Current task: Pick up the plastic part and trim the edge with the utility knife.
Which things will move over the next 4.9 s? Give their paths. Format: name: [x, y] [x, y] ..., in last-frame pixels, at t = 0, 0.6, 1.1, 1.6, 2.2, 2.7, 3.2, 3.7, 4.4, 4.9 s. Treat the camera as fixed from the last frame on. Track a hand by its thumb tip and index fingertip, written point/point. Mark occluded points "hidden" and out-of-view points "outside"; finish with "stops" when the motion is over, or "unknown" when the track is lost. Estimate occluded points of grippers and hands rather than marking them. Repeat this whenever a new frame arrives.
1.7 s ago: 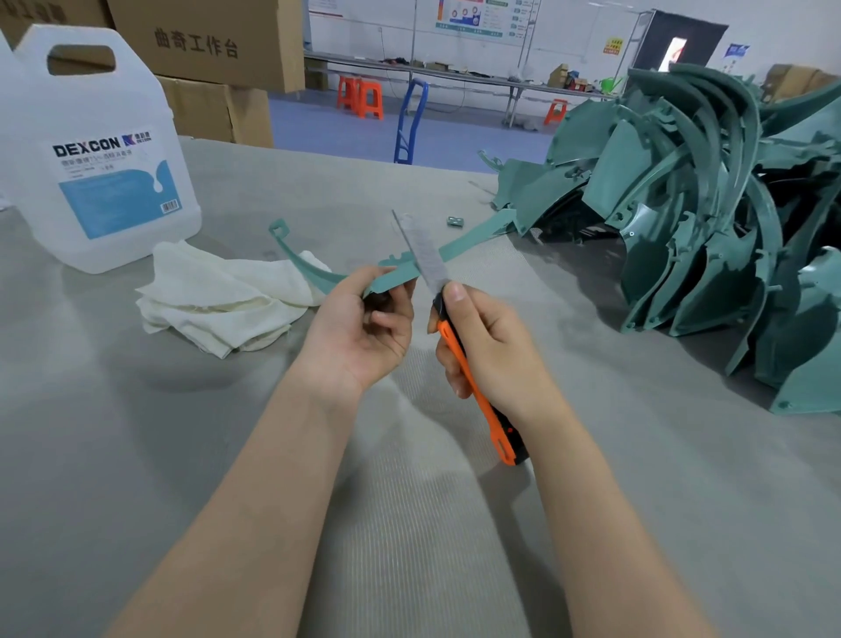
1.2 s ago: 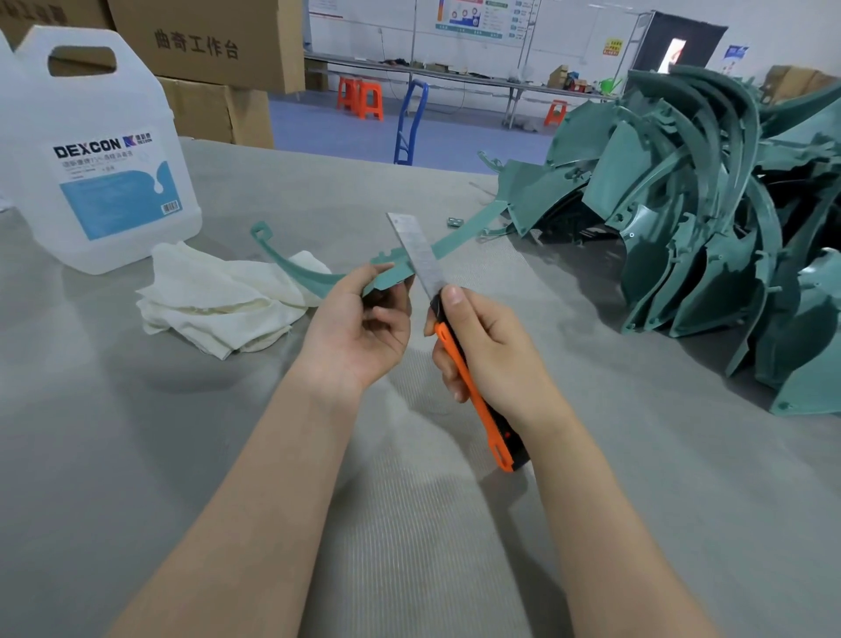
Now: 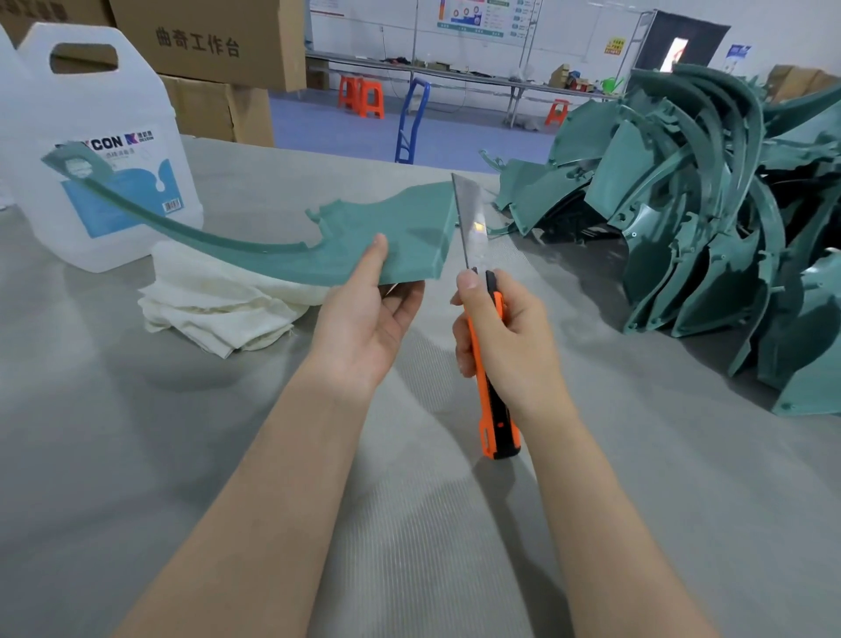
curved green plastic part: [352, 242] [374, 238] [399, 248] [427, 278] [437, 269] [488, 294] [464, 287] stops
orange and black utility knife: [488, 322] [519, 316] [523, 328] [582, 311] [508, 322] [542, 321] [516, 359] [508, 362] [517, 357] [504, 364]
left hand: [386, 234]/[393, 234] [429, 254]/[429, 243] [452, 266]/[460, 253] [409, 269]/[402, 256] [434, 265]/[401, 264] [455, 293]/[468, 285] [421, 276]/[434, 274] [433, 280]/[433, 278] [432, 275]/[440, 280] [434, 279]/[439, 284]
right hand: [462, 272]/[461, 313] [495, 277]/[499, 298] [498, 266]/[504, 283] [542, 266]/[555, 262] [497, 262]/[487, 279] [540, 250]/[541, 248] [513, 281]/[493, 320] [495, 284]/[478, 325] [513, 279]/[491, 318] [494, 284]/[477, 325]

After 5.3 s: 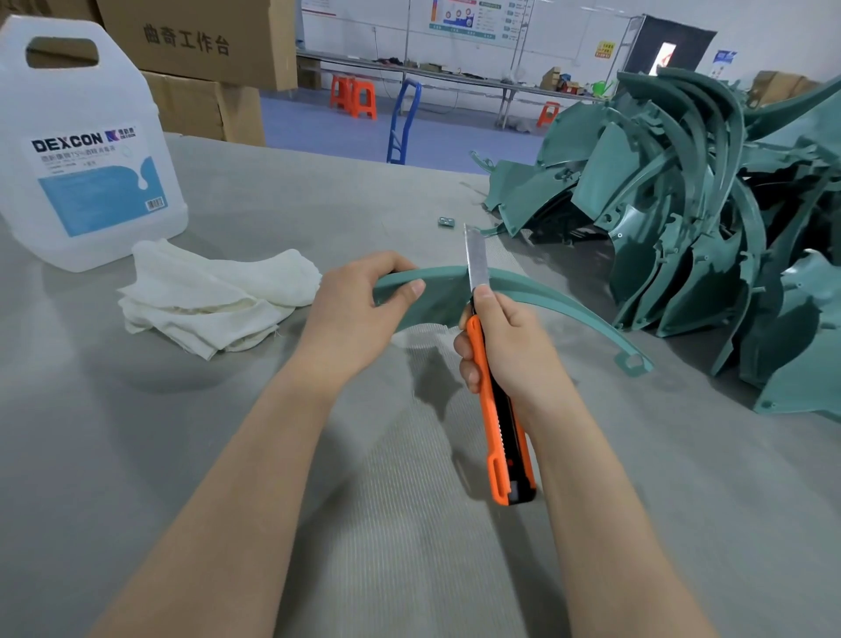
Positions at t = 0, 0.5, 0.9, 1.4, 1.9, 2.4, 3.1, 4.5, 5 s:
curved green plastic part: [445, 291] [446, 289] [429, 268] [448, 283] [446, 285] [446, 287] [447, 289] [448, 291] [455, 290]
orange and black utility knife: [490, 366] [508, 353] [488, 343] [467, 322] [476, 326] [481, 327] [482, 328] [487, 327] [523, 326]
left hand: [419, 279]/[425, 285] [416, 275]/[424, 281] [400, 266]/[403, 269] [418, 284]/[421, 288] [420, 285]/[421, 293] [423, 291]/[424, 299] stops
right hand: [476, 283]/[461, 325] [501, 277]/[482, 308] [462, 308]/[462, 255] [448, 296]/[457, 340] [454, 298]/[454, 331] [461, 299]/[470, 344] [465, 299]/[471, 343] [464, 300]/[479, 345] [508, 291]/[501, 338]

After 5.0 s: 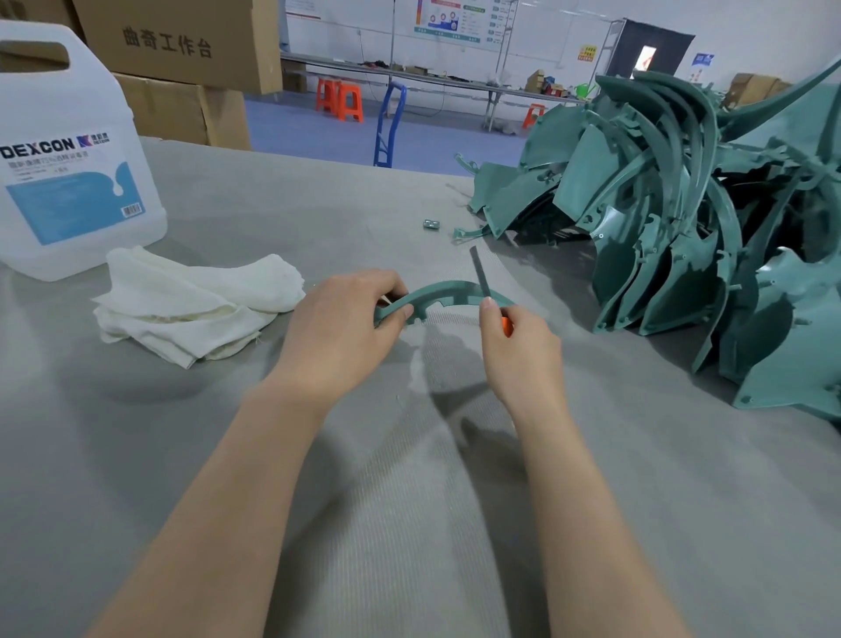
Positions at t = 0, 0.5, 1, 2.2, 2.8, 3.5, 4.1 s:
curved green plastic part: [436, 293] [439, 309] [445, 322] [425, 296] [420, 297] [417, 301] [413, 302]
orange and black utility knife: [506, 328] [517, 327] [511, 326] [482, 381] [480, 388] [479, 384] [467, 392]
left hand: [410, 299]/[409, 306] [410, 294]/[414, 304] [430, 302]/[415, 294] [405, 289]/[404, 295] stops
right hand: [490, 293]/[484, 340] [482, 284]/[483, 272] [480, 293]/[481, 306] [464, 294]/[456, 340] [450, 301]/[446, 341] [446, 287]/[439, 329] [433, 303]/[428, 348]

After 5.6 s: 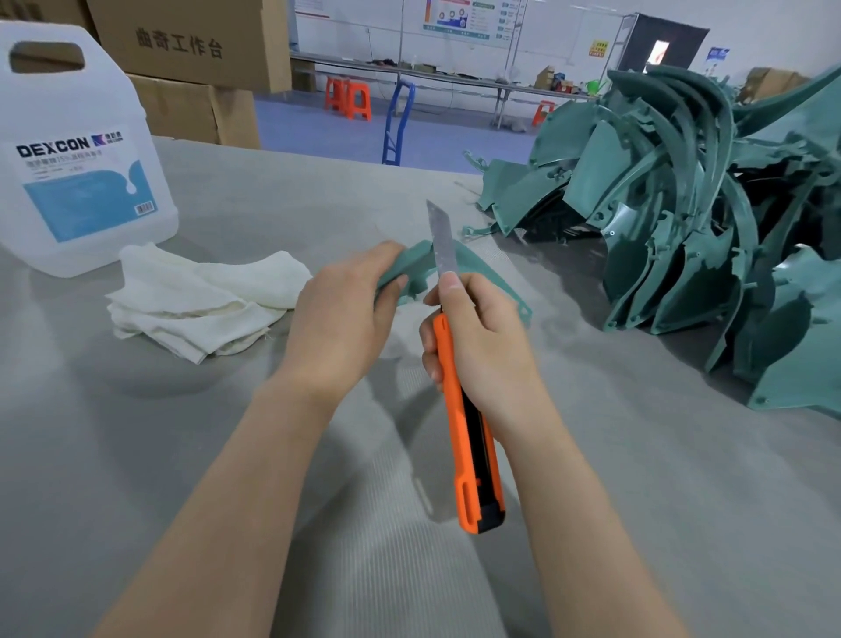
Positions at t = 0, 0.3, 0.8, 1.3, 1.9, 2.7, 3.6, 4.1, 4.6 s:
curved green plastic part: [424, 260] [421, 263] [436, 269] [398, 262] [386, 284] [389, 269] [380, 246] [390, 255] [383, 251]
orange and black utility knife: [457, 368] [451, 372] [441, 386] [516, 367] [517, 311] [503, 299] [467, 316] [488, 304] [501, 306]
left hand: [400, 269]/[401, 276] [398, 276]/[389, 283] [399, 293]/[395, 307] [358, 265]/[352, 259] [361, 293]/[363, 287] [360, 271]/[368, 264] [367, 270]/[360, 269] [377, 276]/[377, 270] [364, 272]/[362, 263]
right hand: [444, 272]/[432, 311] [433, 277]/[431, 316] [417, 281]/[409, 317] [502, 317]/[518, 307] [493, 314]/[500, 317] [512, 268]/[475, 295] [446, 312]/[457, 331] [465, 295]/[481, 317] [514, 266]/[486, 305]

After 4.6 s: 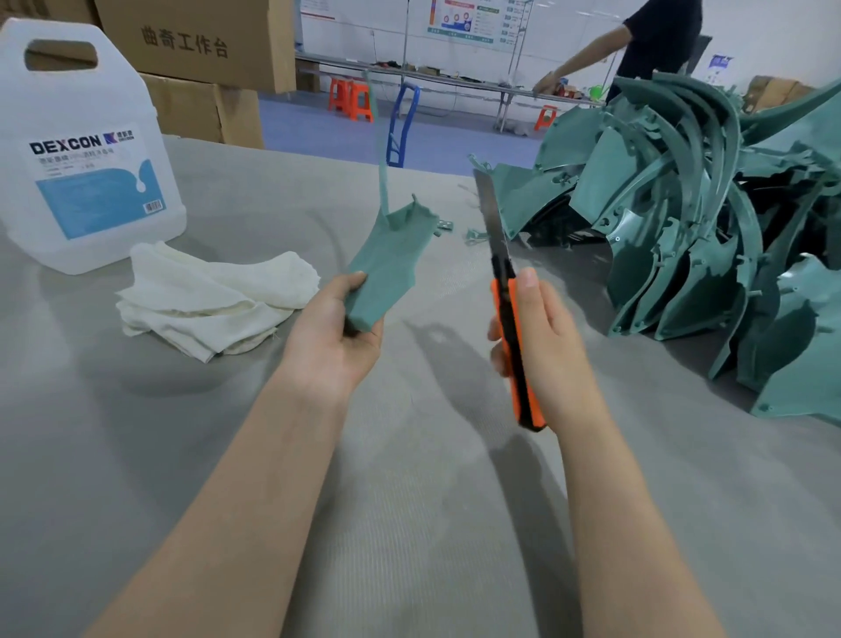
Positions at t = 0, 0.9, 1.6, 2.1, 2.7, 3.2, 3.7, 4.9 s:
curved green plastic part: [392, 253] [405, 250] [406, 247] [401, 251] [396, 252] [393, 262] [385, 257] [446, 253]
orange and black utility knife: [509, 309] [452, 330] [424, 346] [455, 332] [404, 364] [481, 299] [501, 309] [542, 326]
left hand: [372, 274]/[371, 265] [390, 271]/[394, 261] [386, 275]/[389, 270] [385, 272]/[391, 262] [375, 277]/[381, 268] [387, 275]/[385, 264] [377, 269]/[371, 253] [436, 272]/[450, 268]
right hand: [522, 270]/[493, 308] [443, 295]/[441, 351] [411, 311]/[430, 372] [447, 294]/[450, 356] [387, 331]/[400, 394] [433, 294]/[435, 318] [454, 303]/[452, 316] [505, 311]/[505, 299]

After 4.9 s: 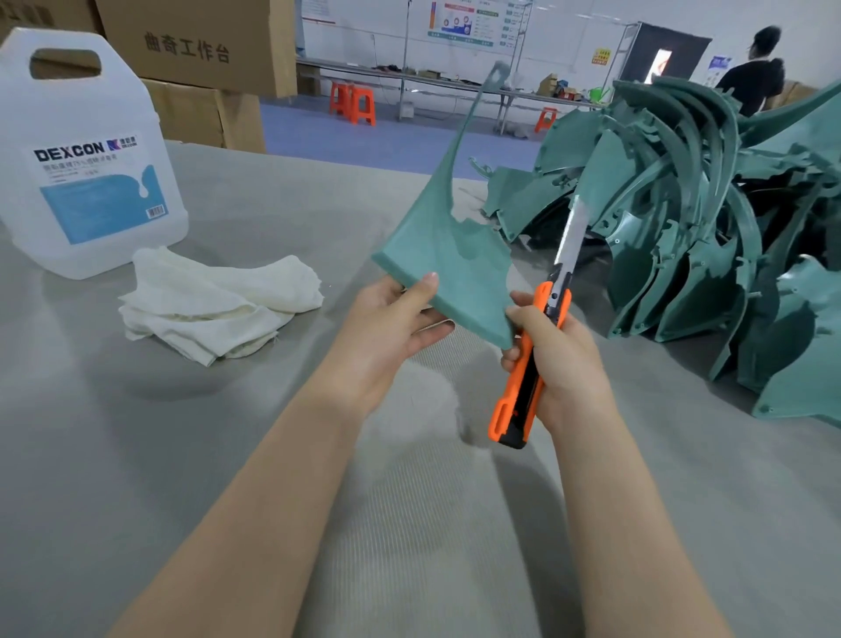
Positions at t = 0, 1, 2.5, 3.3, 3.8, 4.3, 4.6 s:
curved green plastic part: [447, 257] [432, 239] [424, 249] [439, 254] [437, 265] [441, 267] [445, 270]
orange and black utility knife: [543, 329] [483, 291] [475, 314] [543, 306] [540, 298] [562, 320] [540, 326]
left hand: [436, 276]/[451, 271] [418, 257]/[418, 256] [407, 264]/[413, 263] [433, 275]/[434, 260] [455, 297]/[453, 280] [442, 299]/[450, 282] [449, 306]/[457, 290]
right hand: [505, 314]/[505, 302] [456, 289]/[464, 248] [442, 308]/[450, 299] [503, 267]/[514, 293] [498, 286]/[502, 294] [529, 298]/[538, 313] [506, 282]/[498, 305]

